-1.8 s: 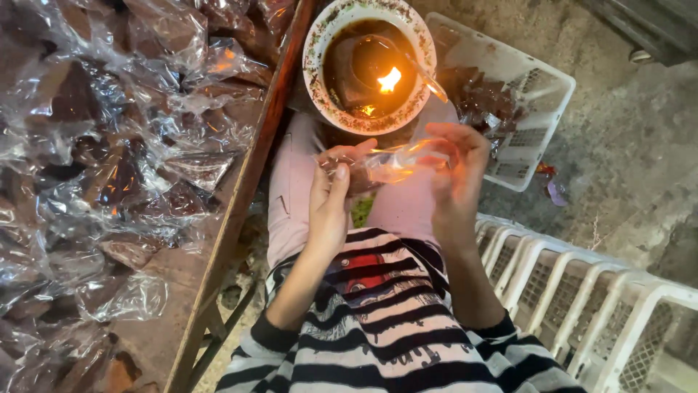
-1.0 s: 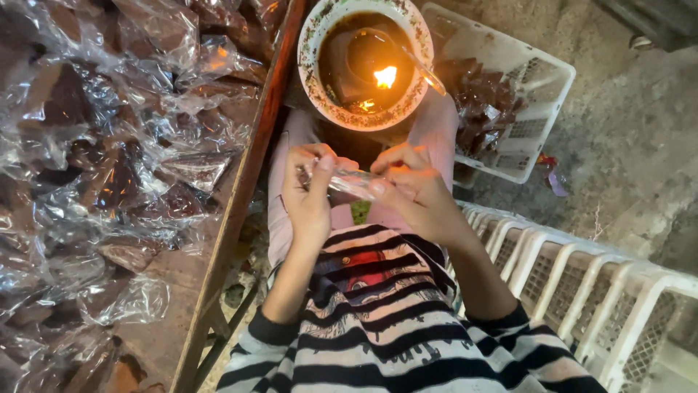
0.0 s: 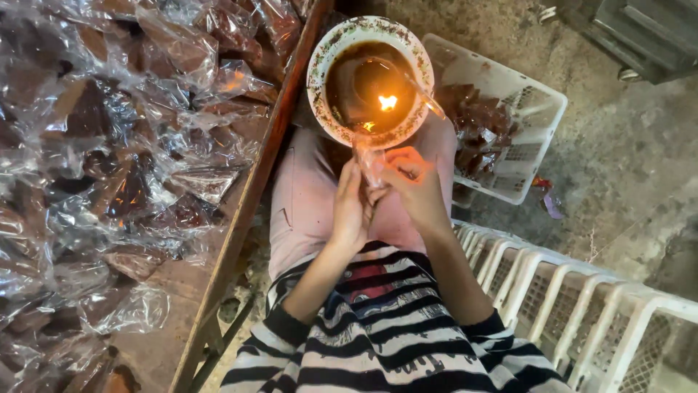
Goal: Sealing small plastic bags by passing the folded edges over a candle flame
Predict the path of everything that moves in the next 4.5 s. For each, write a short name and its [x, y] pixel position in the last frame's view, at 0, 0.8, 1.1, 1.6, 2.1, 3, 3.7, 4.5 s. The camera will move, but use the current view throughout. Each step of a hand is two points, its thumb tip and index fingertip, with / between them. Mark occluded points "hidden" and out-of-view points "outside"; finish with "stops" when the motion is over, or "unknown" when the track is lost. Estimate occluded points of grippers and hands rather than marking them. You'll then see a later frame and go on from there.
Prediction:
clear plastic bag with brown wedge: [207, 183] [210, 156] [365, 163] [372, 186] [344, 186] [380, 179] hidden hidden
clear plastic bag with brown wedge: [181, 52] [181, 52] [181, 52] [181, 52] [181, 52] [181, 52] [217, 70] [354, 175]
left hand: [357, 168]/[367, 165] [249, 159]/[244, 155] [373, 199]/[363, 179] [346, 175]/[348, 174] [313, 147]/[307, 161] [378, 150]/[381, 142] [246, 87]/[243, 110] [343, 162]/[328, 165]
right hand: [379, 160]/[387, 178] [411, 171]/[435, 151] [354, 196]/[367, 159] [432, 169]/[456, 155] [380, 215]/[386, 208] [383, 166]/[388, 160] [399, 175]/[408, 144] [419, 165]/[432, 138]

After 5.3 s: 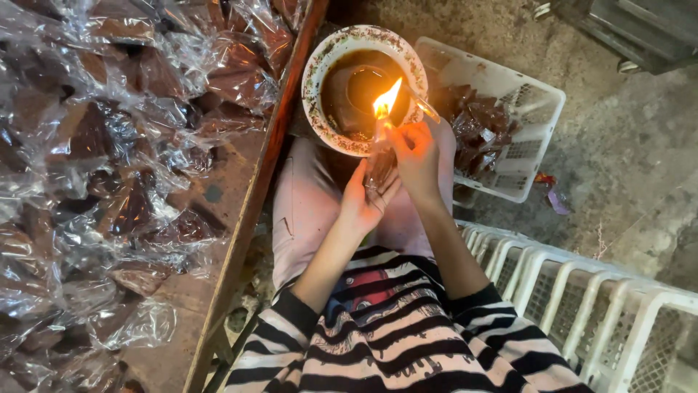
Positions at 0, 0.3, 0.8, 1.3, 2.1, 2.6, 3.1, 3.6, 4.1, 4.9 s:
clear plastic bag with brown wedge: [380, 162] [364, 162] hidden hidden hidden hidden hidden hidden hidden hidden
clear plastic bag with brown wedge: [240, 85] [240, 85] [239, 96] [318, 169] [365, 203] [353, 226] [352, 261] [400, 183] [370, 213] [367, 206]
left hand: [363, 156]/[379, 161] [348, 149]/[346, 149] [263, 111]/[263, 95] [296, 145]/[301, 142] [375, 214]/[372, 192] [375, 243]/[364, 203] [328, 207]/[344, 193] [306, 195]/[297, 182] [345, 190]/[358, 184] [341, 190]/[318, 180]
right hand: [389, 130]/[395, 147] [371, 167]/[385, 177] [515, 137]/[474, 141] [346, 208]/[374, 147] [376, 200]/[394, 171] [379, 207]/[389, 211] [357, 250]/[361, 246] [378, 199]/[392, 218] [404, 176]/[396, 188] [390, 198]/[408, 207]

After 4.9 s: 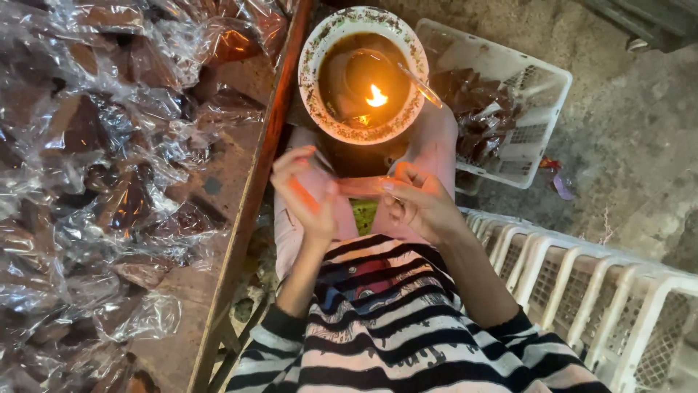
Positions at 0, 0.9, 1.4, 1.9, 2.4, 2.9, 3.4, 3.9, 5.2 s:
clear plastic bag with brown wedge: [360, 187] [388, 194] [379, 184] [394, 191] [375, 144] [389, 201] [390, 195] hidden hidden
clear plastic bag with brown wedge: [229, 108] [229, 108] [229, 108] [229, 108] [229, 108] [229, 108] [229, 108] [221, 117] [349, 194]
left hand: [335, 175]/[312, 167] [381, 229]/[386, 218] [356, 187]/[368, 176] [374, 213]/[382, 186] [362, 182]/[378, 173] [364, 218]/[380, 195] [372, 202]/[379, 179] [217, 127]/[211, 130] [340, 172]/[327, 188]
right hand: [386, 183]/[404, 192] [393, 171]/[392, 167] [406, 164]/[405, 179] [444, 181]/[407, 142] [426, 154]/[413, 149] [399, 205]/[410, 203] [384, 216]/[404, 164] [434, 163]/[489, 119] [375, 198]/[385, 207]

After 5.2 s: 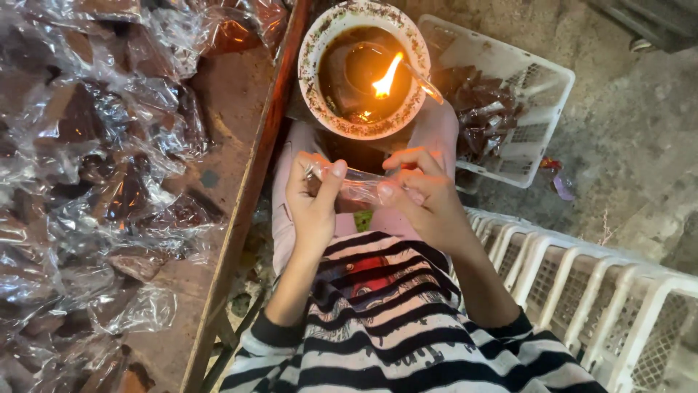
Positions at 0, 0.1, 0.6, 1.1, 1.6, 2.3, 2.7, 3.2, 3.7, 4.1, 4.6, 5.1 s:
clear plastic bag with brown wedge: [351, 186] [352, 184] [392, 161] [392, 167] [389, 174] hidden hidden hidden hidden hidden hidden hidden
clear plastic bag with brown wedge: [166, 129] [166, 129] [166, 129] [166, 129] [166, 129] [144, 129] [176, 180] [230, 181] [284, 174] [312, 171] [359, 186] [336, 187]
left hand: [343, 163]/[328, 179] [333, 154]/[322, 174] [400, 180]/[387, 161] [408, 192]/[405, 179] [378, 176]/[406, 151] [111, 145]/[112, 143] [157, 172]/[156, 168] [199, 187]/[230, 159] [254, 167]/[240, 142] [339, 187]/[322, 163] [354, 173]/[359, 164] [333, 170]/[321, 177]
right hand: [377, 190]/[387, 200] [382, 187]/[385, 205] [437, 148]/[446, 135] [393, 155]/[402, 142] [373, 187]/[395, 140] [407, 145]/[426, 123] [229, 220]/[194, 167] [268, 228]/[246, 181] [344, 201]/[345, 182] [334, 236]/[327, 166] [381, 160]/[362, 174] [367, 180]/[385, 147]

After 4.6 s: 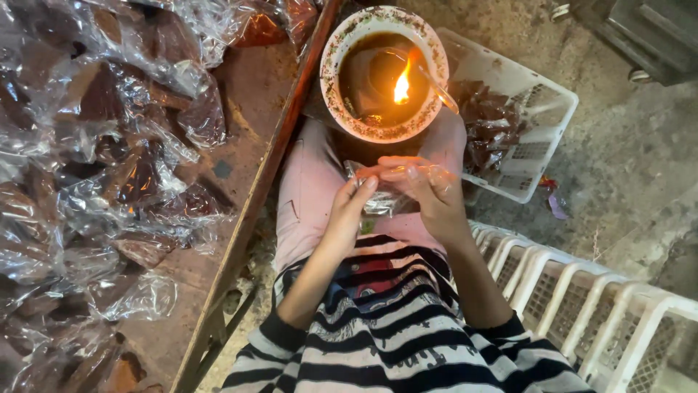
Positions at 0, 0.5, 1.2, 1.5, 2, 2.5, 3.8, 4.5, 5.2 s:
clear plastic bag with brown wedge: [382, 190] [359, 189] [403, 174] [394, 139] [388, 179] [458, 137] hidden hidden hidden
clear plastic bag with brown wedge: [204, 118] [204, 118] [204, 118] [204, 118] [204, 118] [204, 118] [336, 164] [355, 166] [374, 191]
left hand: [376, 177]/[380, 169] [357, 172]/[343, 178] [412, 193]/[400, 171] [408, 155]/[404, 155] [397, 183]/[393, 162] [342, 159]/[332, 115] [332, 160]/[322, 150] [383, 185]/[375, 170] [357, 178]/[360, 170]
right hand: [408, 166]/[388, 178] [391, 185]/[411, 154] [442, 157]/[447, 153] [462, 152]/[462, 149] [395, 183]/[405, 185] [465, 152]/[462, 137] [376, 215]/[375, 194] [365, 224]/[363, 180] [415, 159]/[419, 168]

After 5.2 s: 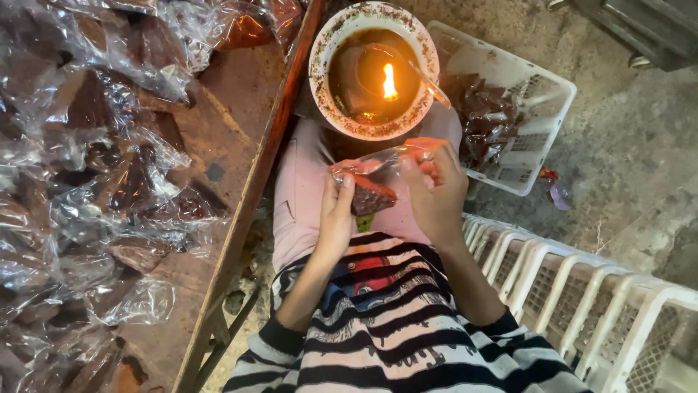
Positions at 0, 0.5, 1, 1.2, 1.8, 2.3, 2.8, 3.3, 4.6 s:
clear plastic bag with brown wedge: [369, 188] [350, 184] [392, 183] [407, 144] [395, 174] [403, 175] hidden hidden hidden
clear plastic bag with brown wedge: [161, 138] [161, 138] [161, 138] [161, 138] [161, 138] [161, 138] [161, 138] [157, 135] [347, 179]
left hand: [350, 175]/[353, 167] [348, 163]/[336, 171] [407, 194]/[392, 161] [421, 171]/[402, 150] [405, 200]/[396, 163] [379, 194]/[399, 132] [177, 152]/[142, 157] [175, 136]/[175, 151] [340, 188]/[325, 156]
right hand: [407, 155]/[412, 163] [381, 182]/[391, 195] [402, 169]/[411, 155] [452, 145]/[459, 132] [397, 163]/[401, 168] [388, 176]/[417, 135] [474, 139]/[460, 134] [452, 147]/[437, 146] [378, 188]/[381, 159]

